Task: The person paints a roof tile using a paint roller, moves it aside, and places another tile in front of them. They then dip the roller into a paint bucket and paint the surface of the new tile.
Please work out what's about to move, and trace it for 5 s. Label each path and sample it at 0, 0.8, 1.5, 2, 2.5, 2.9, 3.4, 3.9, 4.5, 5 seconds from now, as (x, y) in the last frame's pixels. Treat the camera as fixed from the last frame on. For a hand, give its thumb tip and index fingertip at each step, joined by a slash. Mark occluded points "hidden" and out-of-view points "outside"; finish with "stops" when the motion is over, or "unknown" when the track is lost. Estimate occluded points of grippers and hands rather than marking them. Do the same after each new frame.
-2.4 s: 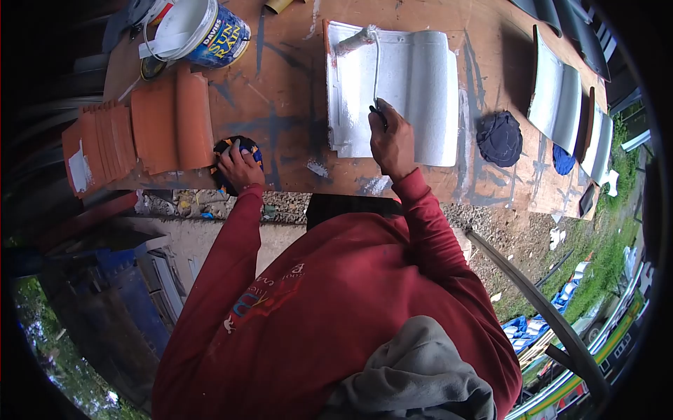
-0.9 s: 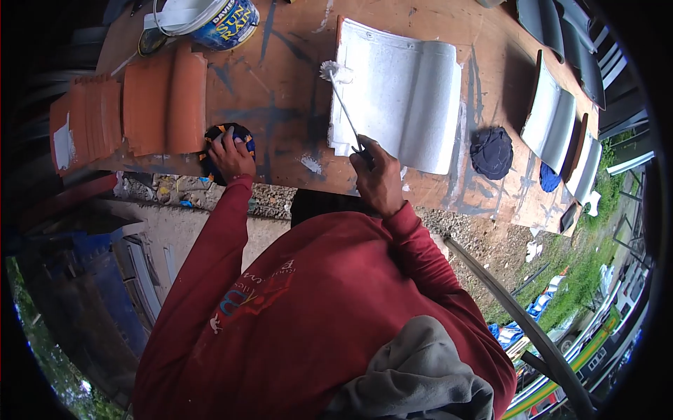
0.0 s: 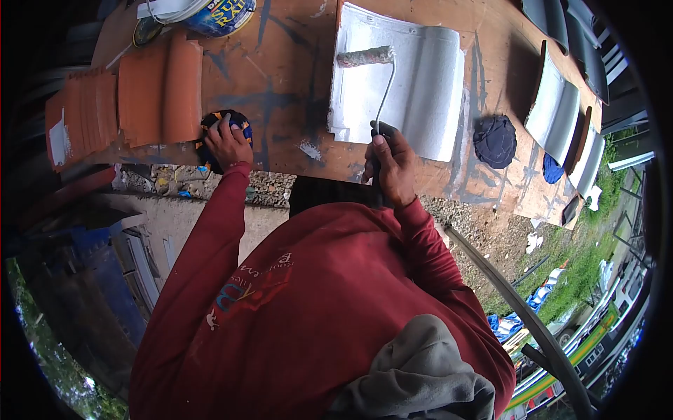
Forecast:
small paint roller: (387, 89) (384, 131) (383, 83) (387, 43) (400, 28) (389, 30) (393, 33) (378, 35) (336, 47) (343, 46)
right hand: (378, 132)/(370, 123) (378, 181)/(375, 167) (372, 126)/(368, 115) (373, 70)/(370, 66) (393, 60)/(385, 54) (384, 59)/(376, 57) (380, 58)/(375, 56) (370, 60)/(376, 52) (342, 90)/(346, 79) (348, 84)/(351, 78)

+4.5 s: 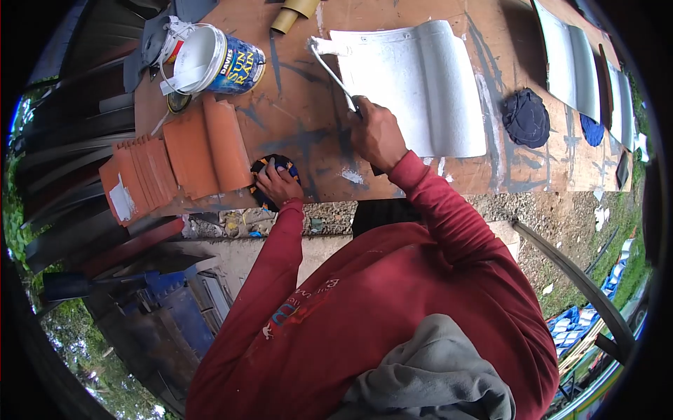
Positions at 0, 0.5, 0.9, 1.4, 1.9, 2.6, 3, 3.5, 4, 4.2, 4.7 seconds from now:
small paint roller: (335, 80) (342, 76) (362, 130) (379, 171) (437, 165) (447, 160) (498, 189) (447, 140) (479, 136) (454, 129) (534, 125)
white painted roof tile: (408, 90) (408, 90) (408, 90) (408, 90) (408, 90) (408, 90) (429, 96) (443, 89) (447, 86) (449, 82) (459, 82)
left hand: (280, 167)/(271, 159) (281, 167)/(272, 160) (281, 167)/(272, 160) (281, 167)/(273, 160) (285, 168)/(275, 160) (333, 120)/(360, 131) (339, 104)/(374, 124) (308, 72)/(376, 94) (307, 63)/(374, 88) (298, 53)/(375, 78) (305, 37)/(383, 63)
right hand: (354, 117)/(355, 105) (359, 109)/(361, 102) (389, 167)/(388, 155) (417, 206)/(412, 189) (496, 188)/(480, 164) (480, 152)/(472, 151) (520, 223)/(518, 207) (487, 181)/(480, 171) (516, 177)/(514, 164) (500, 165)/(497, 153) (560, 170)/(557, 164)

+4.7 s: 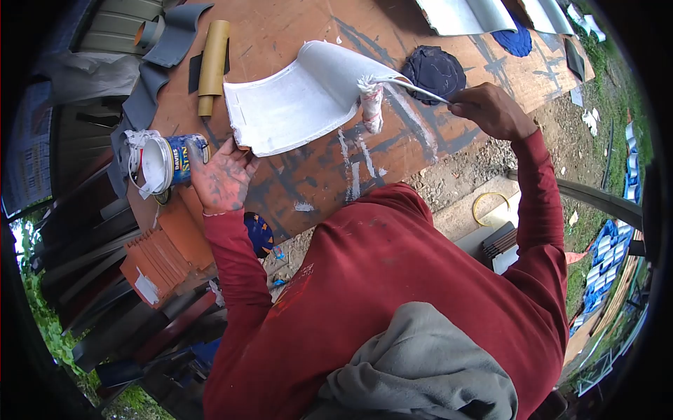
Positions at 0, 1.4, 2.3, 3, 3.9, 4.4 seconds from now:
small paint roller: (405, 85) (445, 91) (299, 90) (280, 115) (276, 133) (189, 156)
white painted roof tile: (309, 100) (306, 103) (290, 100) (290, 102) (311, 116) (311, 116)
left hand: (186, 145)/(243, 128) (188, 147)/(247, 134) (188, 148)/(233, 123) (191, 150)/(241, 132) (256, 179)/(297, 171) (236, 203)/(264, 196)
right hand: (455, 108)/(456, 103) (472, 130)/(466, 137) (326, 161)/(331, 159) (327, 161)/(330, 149) (289, 190)/(301, 178) (201, 209)/(204, 190)

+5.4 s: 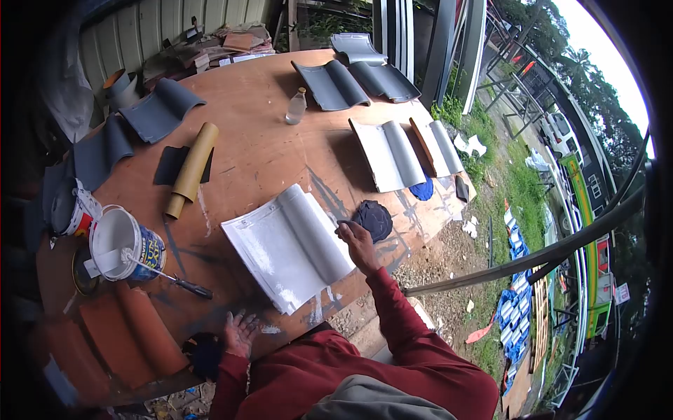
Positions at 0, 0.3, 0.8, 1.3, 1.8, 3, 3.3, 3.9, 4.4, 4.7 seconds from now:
white painted roof tile: (288, 248) (290, 245) (290, 238) (304, 203) (315, 180) stops
terracotta roof tile: (134, 334) (134, 334) (134, 334) (134, 334) (134, 334) (130, 336) (130, 353) (250, 335) (284, 295) (271, 302)
left hand: (227, 310)/(243, 309) (257, 302)/(275, 302) (257, 308)/(279, 305) (267, 245)/(284, 252) (267, 243)/(277, 247) (115, 353)/(109, 354) (129, 377)/(127, 374) (216, 363)/(210, 367) (251, 322)/(241, 323) (250, 328)/(238, 324)
right hand: (343, 225)/(337, 225) (349, 184)/(344, 193) (306, 169)/(303, 185) (318, 141)/(318, 153) (324, 177)/(320, 172) (141, 343)/(153, 329) (137, 369)/(137, 345) (303, 311)/(309, 324) (323, 264)/(337, 273) (282, 282)/(285, 268)

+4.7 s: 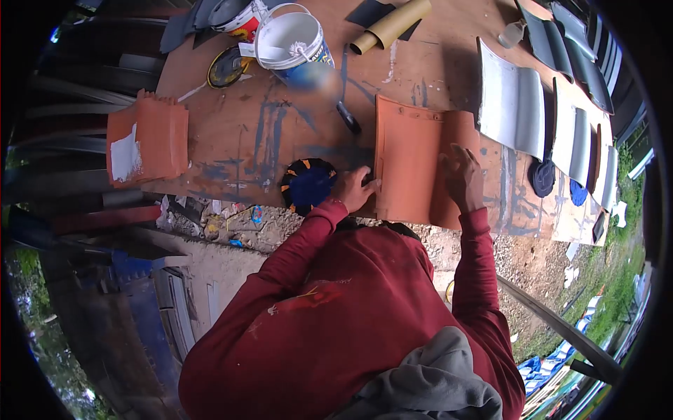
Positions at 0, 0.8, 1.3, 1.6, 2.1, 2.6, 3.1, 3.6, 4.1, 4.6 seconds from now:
small paint roller: (334, 97) (326, 31) (281, 22) (286, 25) (263, 26) (273, 34) (266, 27) (284, 39) (362, 59) (461, 198)
left hand: (377, 181)/(367, 172) (277, 153)/(275, 141) (277, 153)/(274, 142) (277, 153)/(274, 142) (277, 152)/(275, 142) (278, 153)/(275, 142) (277, 153)/(274, 142) (279, 153)/(275, 141) (282, 153)/(279, 141) (282, 152)/(280, 142)
right hand: (443, 156)/(453, 146) (347, 68)/(347, 50) (301, 3)/(296, 1) (302, 6)/(297, 6) (276, 6)/(276, 8) (285, 14)/(285, 13) (280, 12)/(285, 10) (319, 47)/(315, 43) (354, 104)/(362, 91) (453, 243)/(454, 236)

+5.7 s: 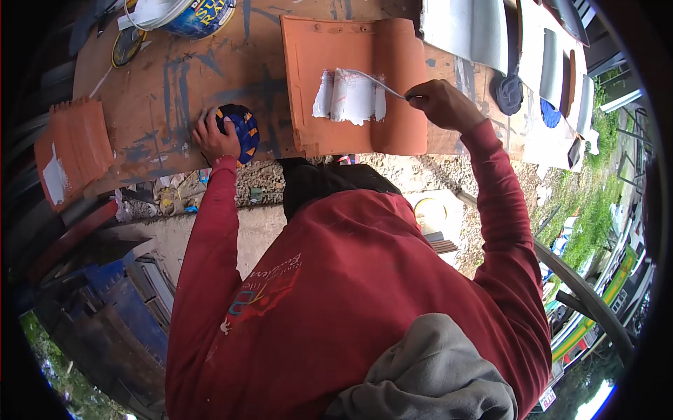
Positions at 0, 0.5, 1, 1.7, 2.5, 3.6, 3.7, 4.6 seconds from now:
small paint roller: (373, 81) (379, 88) (384, 137) (403, 112) (353, 89) (302, 90) (327, 88) (306, 7)
left hand: (226, 117)/(216, 105) (227, 117)/(216, 105) (229, 118)/(217, 106) (279, 60)/(290, 64) (219, 22)/(231, 31) (210, 113)/(206, 102) stops
right hand: (415, 100)/(412, 98) (423, 122)/(418, 113) (429, 166)/(424, 150) (389, 172)/(401, 152) (359, 163)/(366, 145) (350, 102)/(343, 100) (379, 102)/(373, 99) (336, 44)/(339, 33)

